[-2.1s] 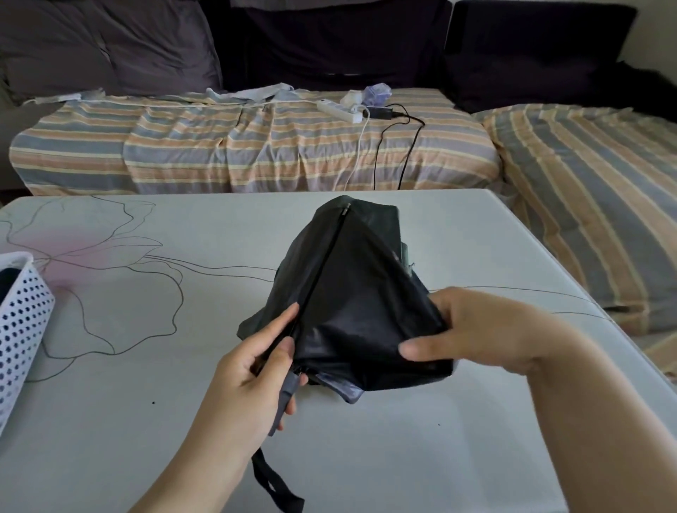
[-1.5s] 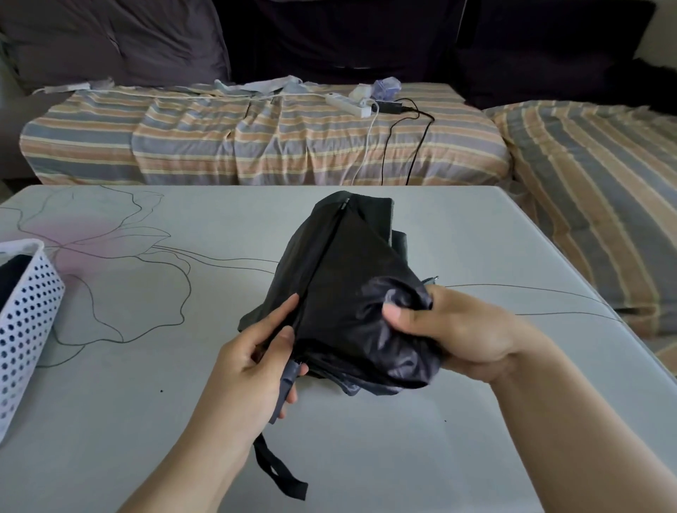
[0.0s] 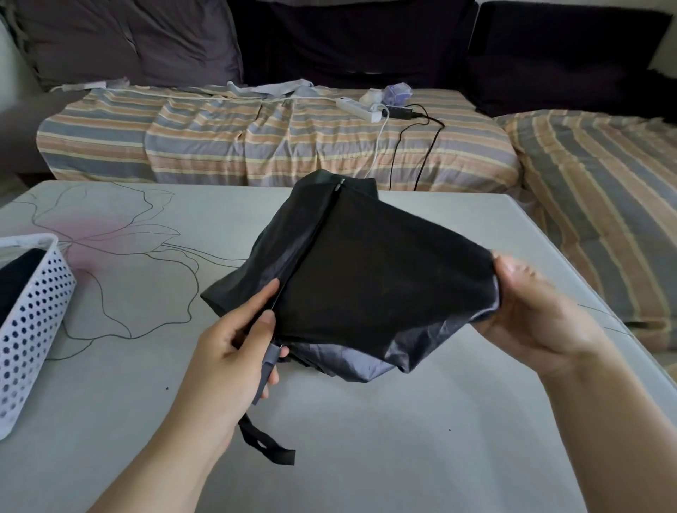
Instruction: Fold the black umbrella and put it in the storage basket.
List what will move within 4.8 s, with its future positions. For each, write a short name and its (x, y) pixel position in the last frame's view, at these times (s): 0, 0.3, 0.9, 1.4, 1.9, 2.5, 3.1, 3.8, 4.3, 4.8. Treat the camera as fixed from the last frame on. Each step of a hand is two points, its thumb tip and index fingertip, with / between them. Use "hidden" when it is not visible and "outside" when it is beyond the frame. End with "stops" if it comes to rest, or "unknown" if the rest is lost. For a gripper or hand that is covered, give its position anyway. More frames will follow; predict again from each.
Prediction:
black folding umbrella: (341, 280) (343, 286) (353, 304) (281, 276) (301, 266) (338, 282) (404, 324) (398, 329) (405, 336) (410, 344)
left hand: (269, 307)/(279, 273) (278, 313)/(291, 278) (297, 329)/(310, 297) (253, 305)/(250, 273) (263, 303)/(262, 273) (296, 320)/(302, 284) (348, 367)/(353, 394) (370, 378)/(350, 293) (374, 380)/(375, 330) (376, 394)/(372, 336)
right hand: (490, 256)/(468, 278) (471, 240)/(457, 282) (463, 230)/(461, 227) (357, 308)/(381, 259) (401, 303)/(419, 219) (384, 274)/(363, 276) (371, 239)/(332, 212) (382, 282)/(366, 265) (467, 235)/(464, 221) (480, 219)/(491, 216)

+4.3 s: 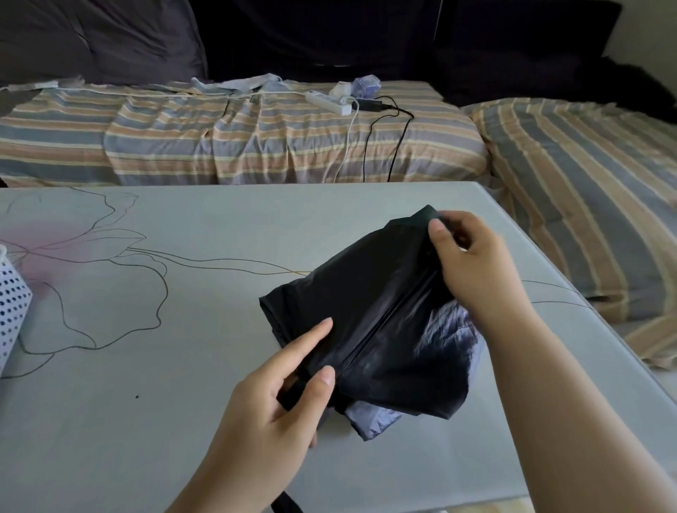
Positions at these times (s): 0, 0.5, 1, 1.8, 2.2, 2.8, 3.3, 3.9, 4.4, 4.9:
black folding umbrella: (372, 323) (377, 330) (280, 270) (268, 256) (264, 255) (266, 252) (263, 259) (282, 269) (325, 277) (299, 285)
left hand: (340, 368)/(339, 318) (343, 381)/(336, 325) (255, 298)/(249, 269) (248, 295)/(226, 264) (239, 296)/(216, 267) (240, 291)/(217, 264) (242, 295)/(221, 266) (259, 306)/(237, 272) (325, 369)/(322, 382) (283, 329)/(224, 261)
right hand: (430, 220)/(427, 207) (440, 204)/(452, 201) (348, 289)/(359, 262) (393, 263)/(402, 222) (391, 288)/(380, 255) (365, 276)/(393, 227) (334, 278)/(319, 282) (355, 269)/(314, 330) (273, 260)/(255, 239) (318, 293)/(315, 267)

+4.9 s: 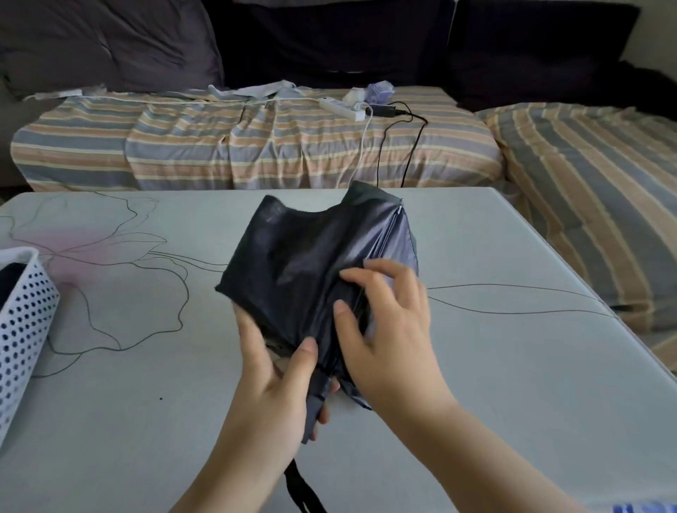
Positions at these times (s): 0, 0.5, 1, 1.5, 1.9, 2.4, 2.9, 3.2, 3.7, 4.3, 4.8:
black folding umbrella: (326, 291) (332, 300) (354, 299) (303, 274) (303, 269) (303, 274) (326, 288) (316, 282) (369, 293) (369, 296) (367, 306)
left hand: (310, 335)/(254, 267) (312, 332)/(325, 296) (332, 345)/(321, 291) (268, 309)/(289, 274) (260, 305)/(255, 269) (272, 310)/(262, 273) (308, 335)/(278, 288) (303, 329)/(257, 275) (361, 375)/(274, 287) (364, 361)/(343, 396) (350, 344)/(365, 381)
right hand: (345, 300)/(341, 273) (358, 279)/(355, 230) (430, 239)/(453, 209) (377, 289)/(365, 312) (420, 267)/(411, 302) (388, 297)/(376, 290) (328, 281)/(324, 232) (349, 277)/(364, 296) (361, 280)/(358, 285) (371, 289)/(367, 280) (371, 304)/(368, 302)

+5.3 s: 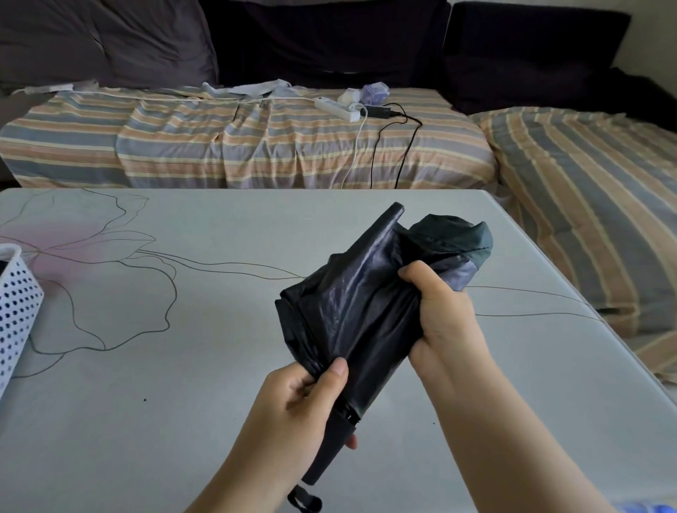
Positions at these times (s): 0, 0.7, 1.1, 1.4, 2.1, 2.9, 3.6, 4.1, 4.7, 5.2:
black folding umbrella: (368, 312) (347, 308) (347, 312) (336, 316) (322, 294) (335, 306) (342, 315) (336, 323) (331, 321) (328, 318)
left hand: (342, 360)/(341, 402) (323, 361)/(321, 411) (324, 356)/(313, 420) (298, 356)/(297, 416) (281, 354)/(274, 407) (292, 369)/(276, 425) (291, 374)/(279, 419) (286, 385)/(267, 416) (270, 362)/(257, 417) (282, 378)/(266, 415)
right hand: (391, 271)/(390, 258) (434, 261)/(449, 252) (473, 275)/(459, 254) (453, 301)/(438, 274) (420, 265)/(438, 234) (428, 239)/(470, 267) (432, 246)/(426, 236) (430, 259)/(419, 252) (423, 279)/(418, 289) (429, 235)/(434, 267)

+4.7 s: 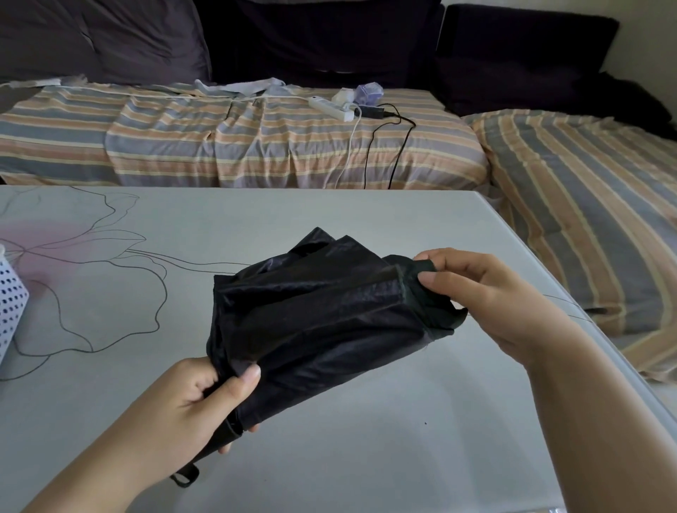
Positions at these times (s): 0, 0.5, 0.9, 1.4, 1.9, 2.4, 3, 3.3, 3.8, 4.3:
left hand: (261, 364)/(248, 419) (272, 382)/(257, 418) (269, 380)/(257, 422) (266, 393)/(256, 419) (261, 376)/(246, 431) (260, 377)/(256, 416) (262, 398)/(232, 425) (264, 394)/(219, 415) (256, 377)/(244, 419) (277, 377)/(262, 437)
right hand: (415, 280)/(410, 290) (421, 237)/(426, 268) (419, 267)/(400, 274) (405, 281)/(391, 272) (409, 296)/(385, 297) (406, 260)/(398, 272) (410, 294)/(392, 300) (396, 283)/(389, 292) (420, 279)/(390, 261) (401, 267)/(394, 255)

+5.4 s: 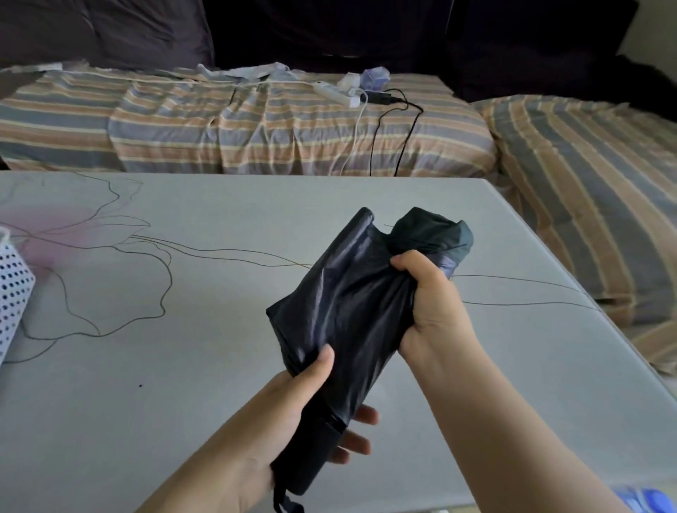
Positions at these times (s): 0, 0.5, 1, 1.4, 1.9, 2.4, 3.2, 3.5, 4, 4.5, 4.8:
black folding umbrella: (358, 317) (351, 292) (354, 310) (342, 320) (341, 319) (339, 336) (362, 317) (372, 326) (367, 331) (342, 319) (342, 306)
left hand: (341, 350)/(371, 384) (332, 336)/(343, 387) (339, 329)/(354, 342) (279, 319)/(259, 313) (361, 325)/(337, 260) (304, 305)/(323, 276) (337, 396)/(346, 294) (343, 422)/(375, 321) (331, 353)/(345, 310) (334, 344)/(336, 293) (331, 348)/(309, 275)
right hand: (382, 261)/(386, 252) (366, 256)/(366, 250) (360, 250)/(358, 239) (353, 276)/(352, 264) (336, 293)/(348, 300) (322, 293)/(312, 284) (342, 288)/(339, 282) (369, 273)/(376, 269) (379, 267)/(368, 259) (352, 263)/(361, 243) (385, 268)/(355, 236)

